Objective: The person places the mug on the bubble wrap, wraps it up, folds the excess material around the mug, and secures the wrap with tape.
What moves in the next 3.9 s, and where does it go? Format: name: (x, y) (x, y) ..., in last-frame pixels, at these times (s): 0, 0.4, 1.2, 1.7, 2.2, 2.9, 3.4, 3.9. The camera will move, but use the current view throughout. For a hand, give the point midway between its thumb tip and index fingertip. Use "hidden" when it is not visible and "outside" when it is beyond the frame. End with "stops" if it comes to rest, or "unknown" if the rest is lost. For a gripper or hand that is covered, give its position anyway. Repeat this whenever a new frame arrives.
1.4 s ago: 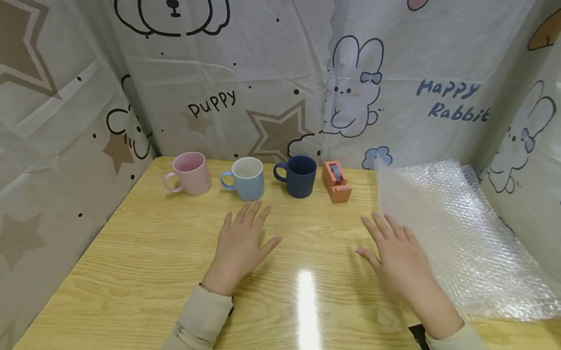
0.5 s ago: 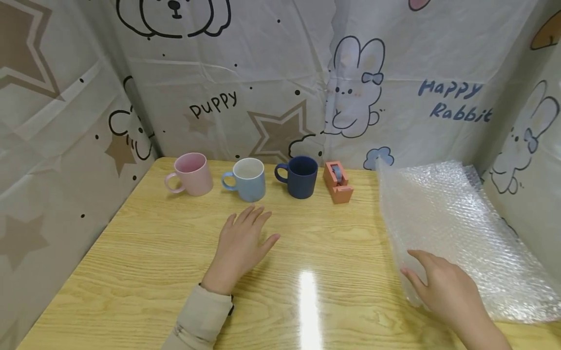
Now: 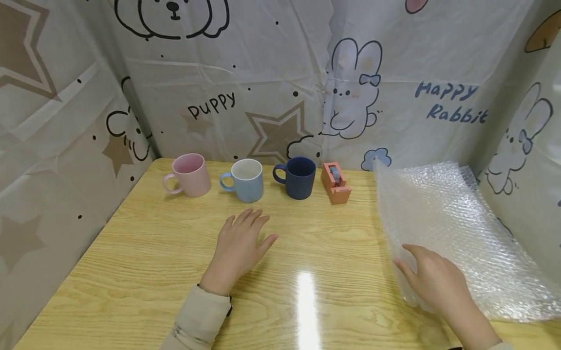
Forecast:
clear bubble wrap sheet: (455, 238) (454, 239) (456, 240) (458, 238) (459, 234) (464, 217) (438, 186) (371, 179)
left hand: (267, 224) (266, 225) (264, 227) (262, 227) (265, 230) (248, 248) (226, 261) (212, 260)
right hand: (387, 251) (386, 251) (394, 261) (408, 247) (439, 233) (463, 193) (452, 162) (409, 167)

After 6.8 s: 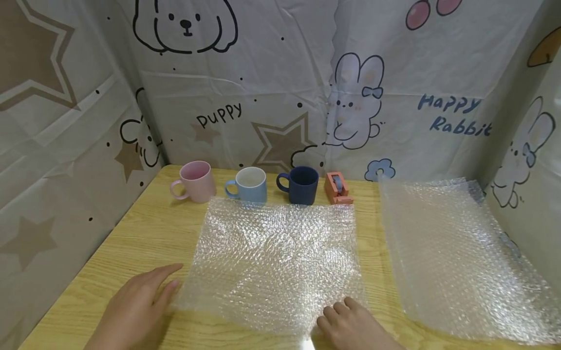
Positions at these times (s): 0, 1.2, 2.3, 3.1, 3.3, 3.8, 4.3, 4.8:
pink mug: (196, 182) (196, 182) (199, 181) (199, 179) (207, 187) (241, 209) (277, 231) (284, 239)
left hand: (180, 270) (202, 184) (197, 168) (200, 173) (211, 184) (244, 207) (277, 227) (285, 230)
right hand: (315, 335) (321, 318) (323, 317) (320, 315) (321, 313) (324, 309) (321, 310) (322, 314)

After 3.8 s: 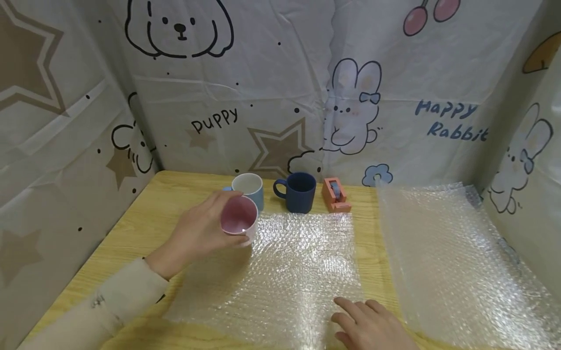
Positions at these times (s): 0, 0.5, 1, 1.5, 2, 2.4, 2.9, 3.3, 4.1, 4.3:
pink mug: (238, 219) (276, 241) (284, 249) (283, 247) (280, 251) (281, 245) (282, 248) (284, 249) (287, 257) (287, 257)
left hand: (241, 216) (275, 236) (283, 238) (282, 235) (280, 235) (279, 236) (278, 242) (282, 226) (217, 247) (194, 250)
right hand: (325, 321) (322, 322) (322, 325) (321, 324) (320, 325) (319, 328) (318, 329) (320, 323) (345, 253) (345, 232)

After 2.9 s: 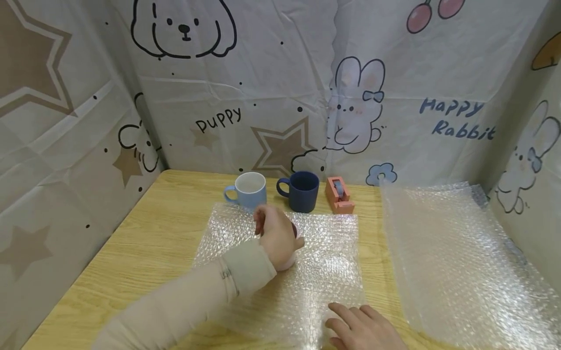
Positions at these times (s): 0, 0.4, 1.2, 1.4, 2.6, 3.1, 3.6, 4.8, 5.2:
clear bubble wrap sheet: (280, 274) (280, 274) (280, 274) (280, 274) (291, 276) (293, 278) (292, 278) (286, 282) (285, 282)
left hand: (280, 240) (284, 225) (219, 245) (197, 247) (205, 278) (203, 272) (196, 262) (201, 262) (203, 256)
right hand: (320, 327) (322, 321) (347, 251) (348, 231) (350, 218) (349, 212) (336, 203) (300, 246) (301, 251)

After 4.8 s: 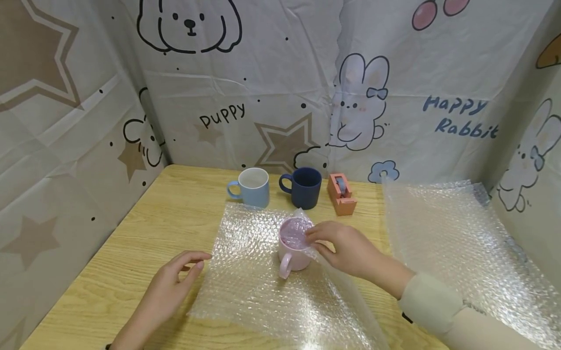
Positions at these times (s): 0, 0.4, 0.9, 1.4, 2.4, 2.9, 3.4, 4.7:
left hand: (205, 256) (207, 250) (211, 219) (225, 204) (242, 209) (263, 213) (286, 230) (289, 245)
right hand: (303, 241) (304, 246) (304, 246) (304, 246) (305, 246) (304, 246) (304, 245) (309, 252)

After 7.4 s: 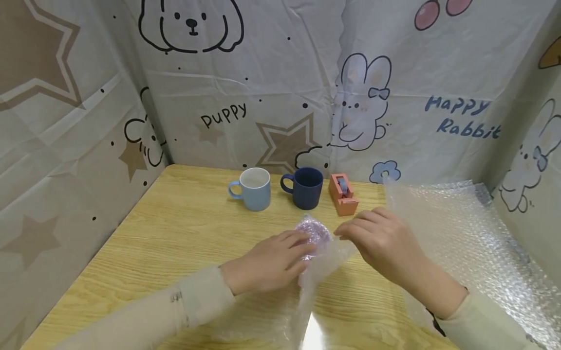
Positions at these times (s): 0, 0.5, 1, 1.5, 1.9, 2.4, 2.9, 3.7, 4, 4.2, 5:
clear bubble wrap sheet: (295, 280) (294, 280) (295, 278) (295, 278) (296, 275) (296, 276) (299, 273) (311, 259) stops
left hand: (305, 249) (299, 245) (299, 249) (288, 254) (276, 313) (257, 323) (260, 288) (299, 223) (305, 225) stops
right hand: (331, 230) (312, 216) (310, 224) (310, 245) (309, 246) (309, 246) (310, 247) stops

